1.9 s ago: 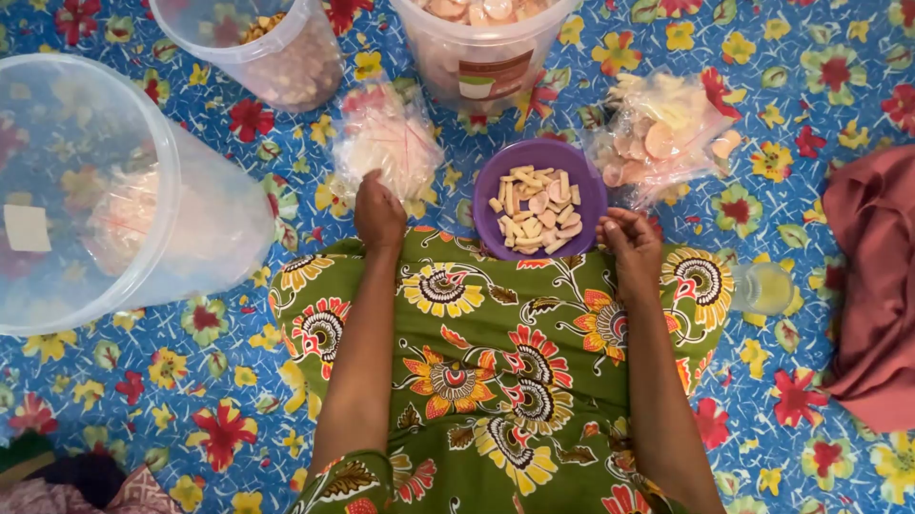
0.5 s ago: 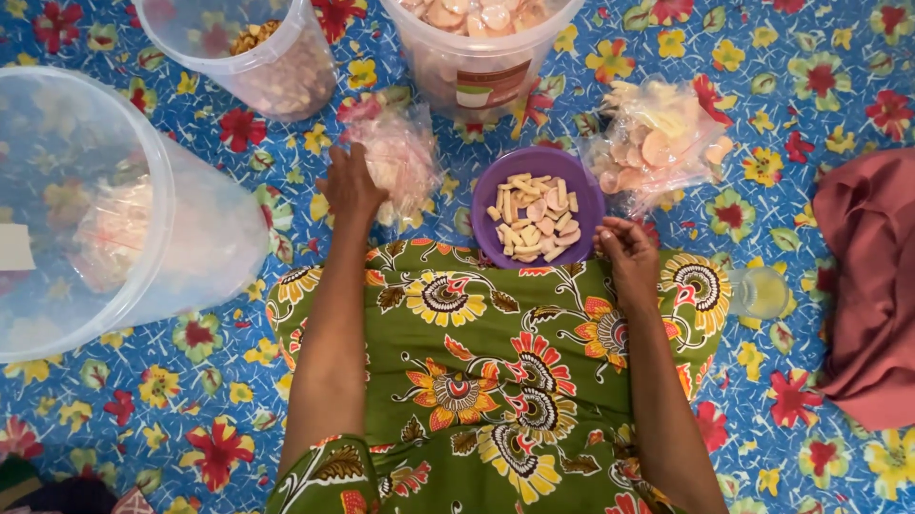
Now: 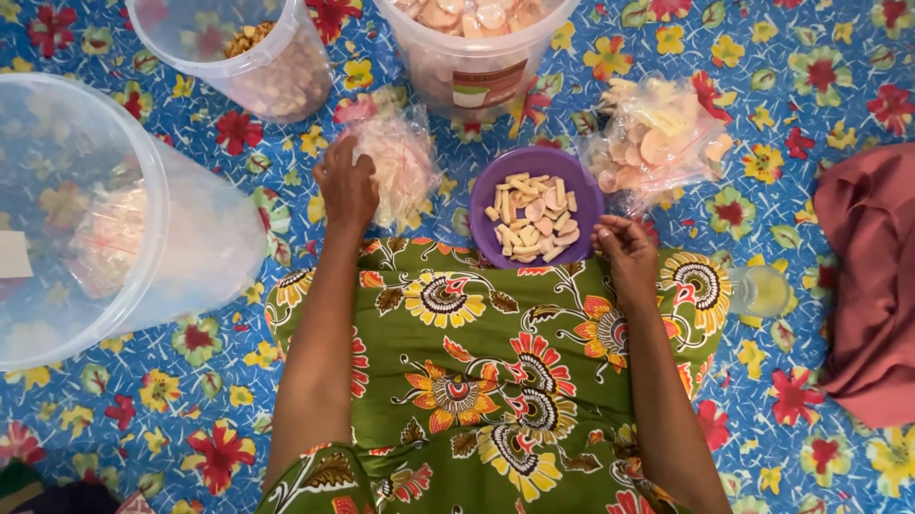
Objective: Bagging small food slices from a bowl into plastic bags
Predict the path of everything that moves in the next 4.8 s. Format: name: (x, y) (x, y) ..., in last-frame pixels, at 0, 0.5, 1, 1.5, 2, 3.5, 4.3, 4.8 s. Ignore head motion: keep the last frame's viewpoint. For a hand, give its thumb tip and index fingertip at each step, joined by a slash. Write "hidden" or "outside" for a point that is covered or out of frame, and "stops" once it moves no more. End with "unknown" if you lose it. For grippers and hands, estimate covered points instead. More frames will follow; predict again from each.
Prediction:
small clear zip bag: hidden hidden (373, 153) (386, 171) (468, 216) (560, 217) (526, 239) (527, 234)
left hand: (374, 185)/(367, 172) (374, 188)/(374, 164) (375, 191)/(371, 174) (371, 185)/(364, 185) (437, 211)/(427, 208) (402, 225)/(373, 214) (492, 251)/(470, 216) (467, 241)/(447, 219)
right hand: (602, 233)/(605, 219) (602, 234)/(605, 221) (601, 234)/(605, 220) (602, 236)/(603, 223) (591, 239)/(589, 224) (592, 233)/(593, 228) (564, 248)/(563, 242) (553, 252)/(554, 246)

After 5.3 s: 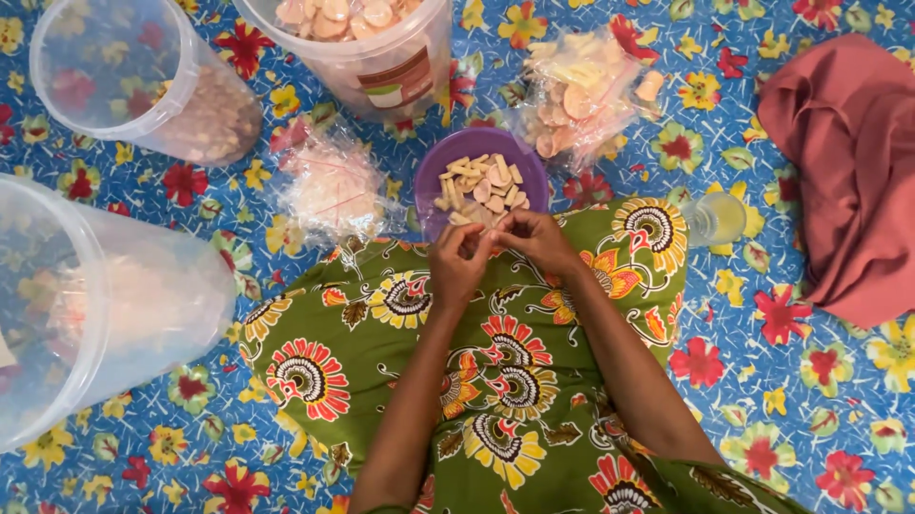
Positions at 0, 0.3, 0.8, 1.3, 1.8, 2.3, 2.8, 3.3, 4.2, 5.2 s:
small clear zip bag: (482, 223) (481, 221) (477, 220) (472, 224) (471, 230) (466, 227) (466, 228) (420, 218) (428, 217) (446, 236)
round pink food slice: hidden hidden hidden hidden hidden hidden hidden hidden (492, 204) (466, 235)
left hand: (495, 235)/(484, 227) (482, 232)/(480, 231) (484, 236)/(480, 236) (454, 245)/(447, 232) (460, 255)/(445, 228) (474, 260)/(462, 235) (458, 249)/(453, 245) (411, 238)/(404, 234) (429, 238)/(423, 234) (444, 254)/(435, 253)
right hand: (488, 242)/(492, 236) (491, 237)/(496, 231) (500, 231)/(494, 228) (506, 234)/(499, 228) (502, 238)/(494, 238) (496, 249)/(477, 245) (489, 248)/(481, 237) (500, 212)/(494, 199) (488, 212)/(482, 204) (467, 248)/(466, 233)

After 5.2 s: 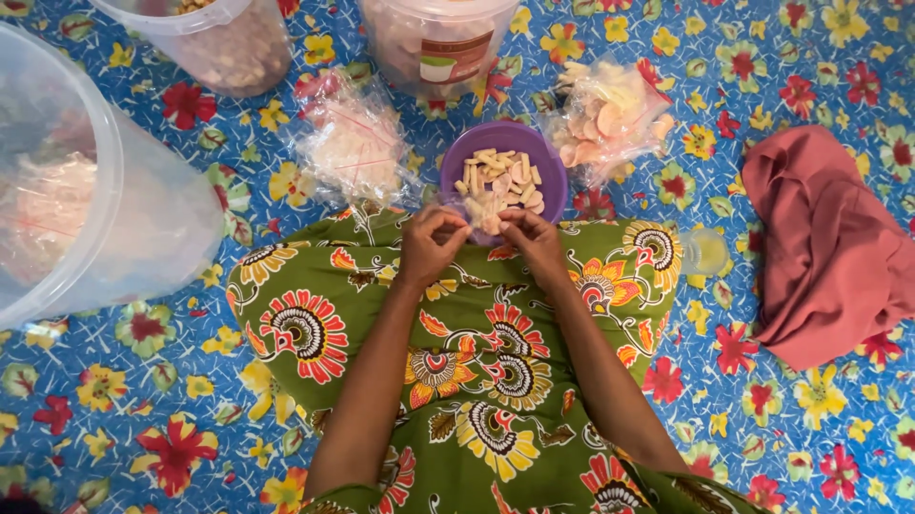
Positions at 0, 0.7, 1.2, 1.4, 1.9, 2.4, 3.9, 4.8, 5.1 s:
small clear zip bag: (479, 213) (478, 211) (477, 204) (473, 201) (450, 192) (457, 197) (479, 202) stops
round pink food slice: (499, 216) (493, 213) (477, 214) (469, 213) (452, 203) (459, 209) (465, 214) (469, 221) (468, 222)
left hand: (472, 230)/(465, 227) (475, 229)/(469, 219) (469, 221)/(463, 204) (469, 216)/(462, 200) (451, 204)/(440, 188) (460, 209)/(452, 193) (464, 213)/(459, 196) (469, 218)/(461, 201) (465, 221)/(460, 204)
right hand: (498, 228)/(498, 214) (492, 223)/(497, 217) (488, 221)/(501, 205) (484, 219)/(494, 196) (503, 214)/(502, 199) (497, 208)/(498, 194) (511, 201)/(518, 192) (507, 214)/(511, 205) (505, 214)/(508, 207)

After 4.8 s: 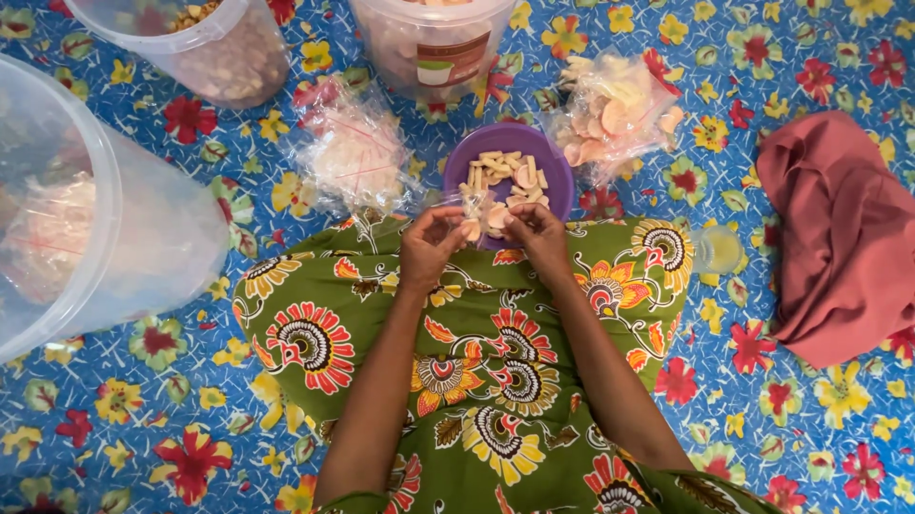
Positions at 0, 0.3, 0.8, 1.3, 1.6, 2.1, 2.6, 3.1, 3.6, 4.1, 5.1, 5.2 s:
few round pink food slices: (496, 217) (494, 218) (492, 215) (488, 210) (490, 209) (478, 217) (467, 217) stops
round pink food slice: hidden hidden hidden hidden hidden (524, 175) (524, 175) (524, 175) (524, 175) (521, 173) (495, 217) (494, 219)
left hand: (470, 228)/(461, 210) (466, 230)/(460, 213) (477, 234)/(467, 206) (474, 226)/(458, 193) (465, 223)/(425, 175) (466, 229)/(461, 213) (455, 222)/(450, 214) (470, 239)/(443, 192) (459, 214)/(450, 203) (454, 212)/(446, 201) (460, 217)/(451, 204) (460, 218)/(450, 206)
right hand: (509, 221)/(513, 211) (507, 221)/(510, 213) (505, 217)/(508, 210) (491, 224)/(502, 203) (501, 224)/(510, 206) (492, 227)/(506, 201) (487, 242)/(498, 194) (493, 232)/(502, 194) (487, 229)/(490, 185) (528, 181)/(518, 168) (495, 219)/(507, 212) (494, 220)/(506, 213)

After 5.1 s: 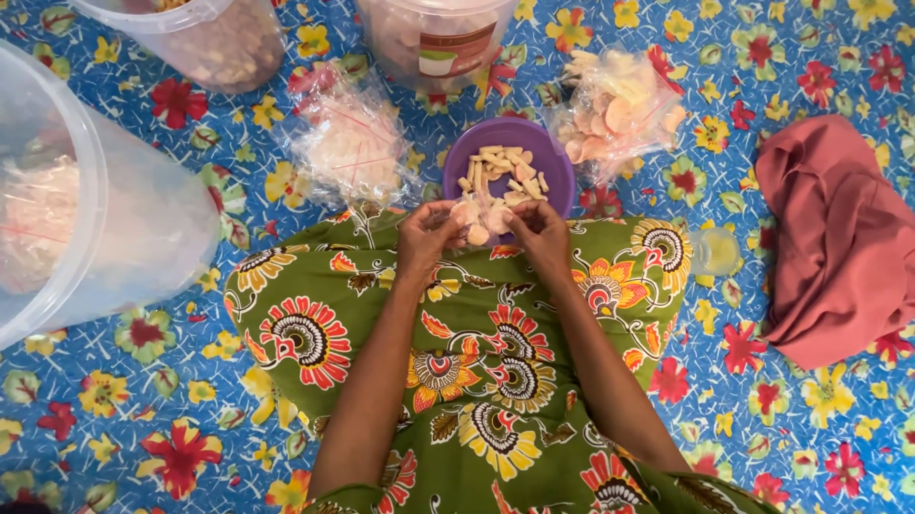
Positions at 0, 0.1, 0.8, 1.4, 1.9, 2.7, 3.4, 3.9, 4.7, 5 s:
small clear zip bag: (482, 218) (482, 219) (478, 220) (472, 224) (461, 224) (463, 215) (456, 228) (454, 232) (610, 89) (624, 106)
round pink food slice: (497, 218) (496, 220) (483, 224) (473, 225) (460, 226) (457, 222) hidden hidden hidden hidden
left hand: (461, 217)/(452, 204) (461, 218)/(451, 205) (471, 233)/(455, 205) (450, 212)/(447, 208) (453, 215)/(434, 192) (443, 214)/(423, 192) (455, 223)/(454, 221) (441, 214)/(449, 225) (398, 194)/(412, 190) (434, 205)/(439, 202)
right hand: (497, 220)/(509, 214) (496, 221)/(508, 215) (484, 236)/(496, 215) (489, 228)/(495, 203) (485, 230)/(482, 197) (480, 218)/(484, 205) (471, 234)/(471, 227) (472, 234)/(475, 233) (630, 111)/(640, 113) (642, 140)/(650, 127)

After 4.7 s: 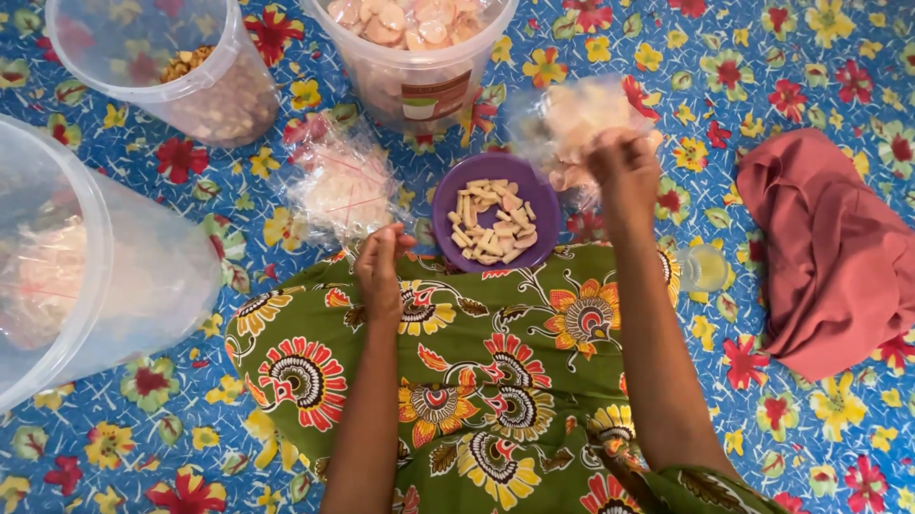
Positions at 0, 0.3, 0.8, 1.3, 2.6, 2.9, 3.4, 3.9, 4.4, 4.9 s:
small clear zip bag: (583, 120) (602, 133) stops
small clear zip bag: hidden hidden hidden hidden (481, 262) (480, 270) (481, 269) (490, 241) (490, 250) (494, 253)
left hand: (387, 232)/(401, 227) (422, 240)/(427, 237) (412, 242)/(430, 255) (338, 231)/(315, 215) (460, 241)/(465, 233) (468, 248)/(471, 243) (470, 258)/(467, 242) (432, 239)/(423, 221) (496, 269)/(492, 257) (489, 260)/(488, 257)
right hand: (601, 140)/(611, 142) (619, 165)/(626, 152) (542, 233)/(540, 221) (542, 238)/(541, 224) (524, 247)/(507, 250) (501, 271)/(499, 258) (503, 263)/(501, 258) (515, 248)/(513, 244) (497, 264)/(498, 261) (496, 267)/(499, 261)

